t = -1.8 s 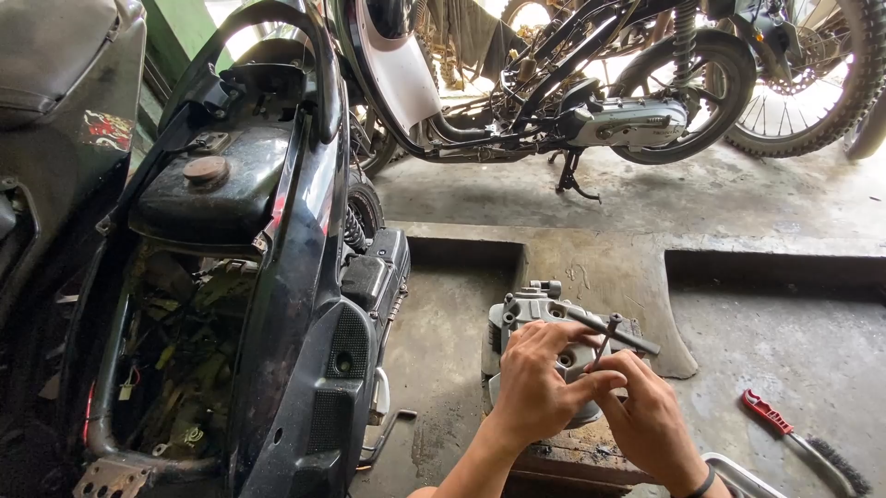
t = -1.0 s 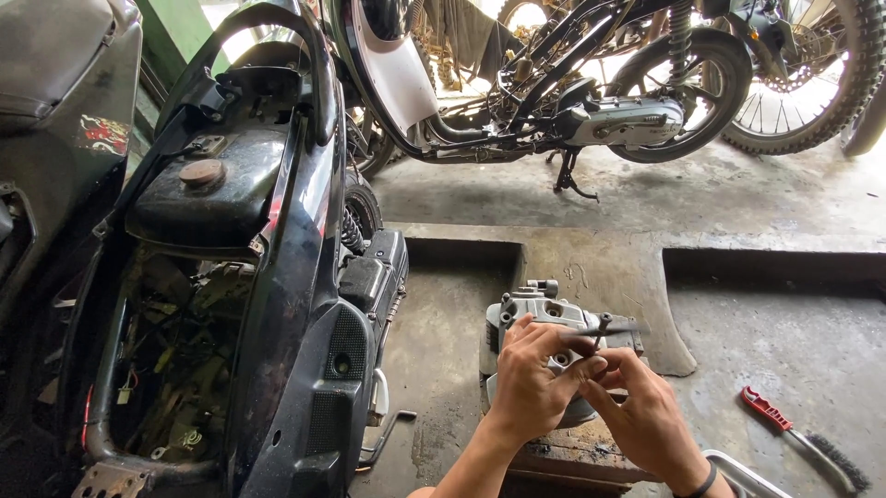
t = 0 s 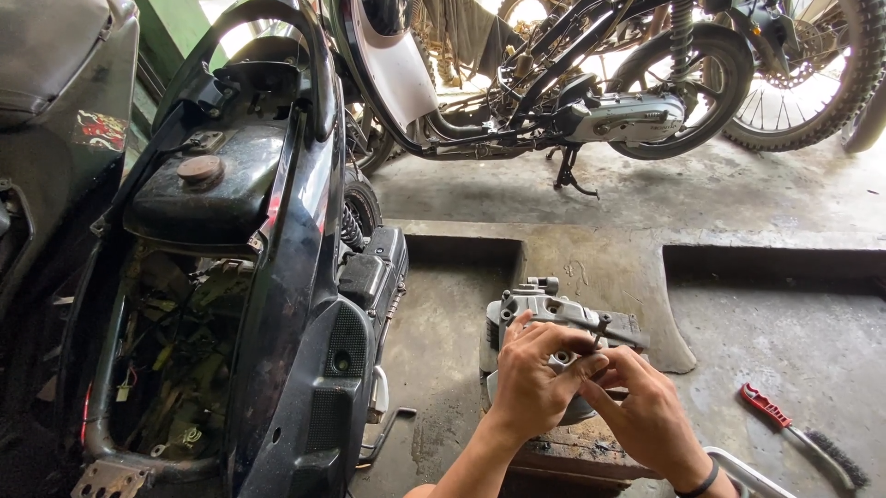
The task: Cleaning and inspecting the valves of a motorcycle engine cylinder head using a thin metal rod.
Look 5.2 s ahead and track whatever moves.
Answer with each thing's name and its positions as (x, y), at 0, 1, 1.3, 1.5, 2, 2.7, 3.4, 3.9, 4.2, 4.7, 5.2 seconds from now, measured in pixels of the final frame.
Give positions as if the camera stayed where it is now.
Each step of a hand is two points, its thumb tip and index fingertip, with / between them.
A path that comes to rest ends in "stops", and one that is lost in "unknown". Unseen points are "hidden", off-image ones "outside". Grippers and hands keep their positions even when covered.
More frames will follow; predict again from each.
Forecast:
left hand: (603, 358)/(592, 347) (613, 363)/(598, 347) (596, 355)/(601, 341) (598, 356)/(603, 343) (606, 361)/(596, 341) (603, 361)/(593, 347) (596, 355)/(602, 345) (605, 361)/(591, 355) (605, 363)/(588, 352) (611, 365)/(609, 343) (600, 356)/(601, 346)
right hand: (580, 386)/(588, 368) (583, 376)/(591, 375) (589, 373)/(589, 378) (581, 379)/(588, 357) (585, 371)/(589, 377) (583, 374)/(587, 367) (583, 376)/(587, 369) (581, 373)/(595, 377) (584, 373)/(598, 383) (588, 372)/(591, 381) (585, 376)/(589, 375)

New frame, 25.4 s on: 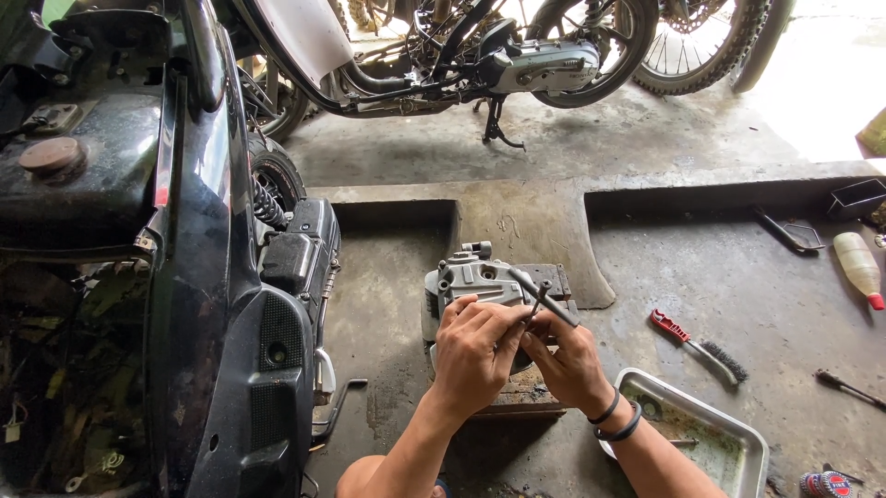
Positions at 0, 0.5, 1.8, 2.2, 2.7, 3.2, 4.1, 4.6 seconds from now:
left hand: (521, 325)/(530, 311) (532, 329)/(523, 314) (522, 329)/(530, 305) (532, 330)/(521, 316) (527, 329)/(529, 311) (548, 348)/(520, 315) (532, 328)/(522, 312) (523, 328)/(531, 302)

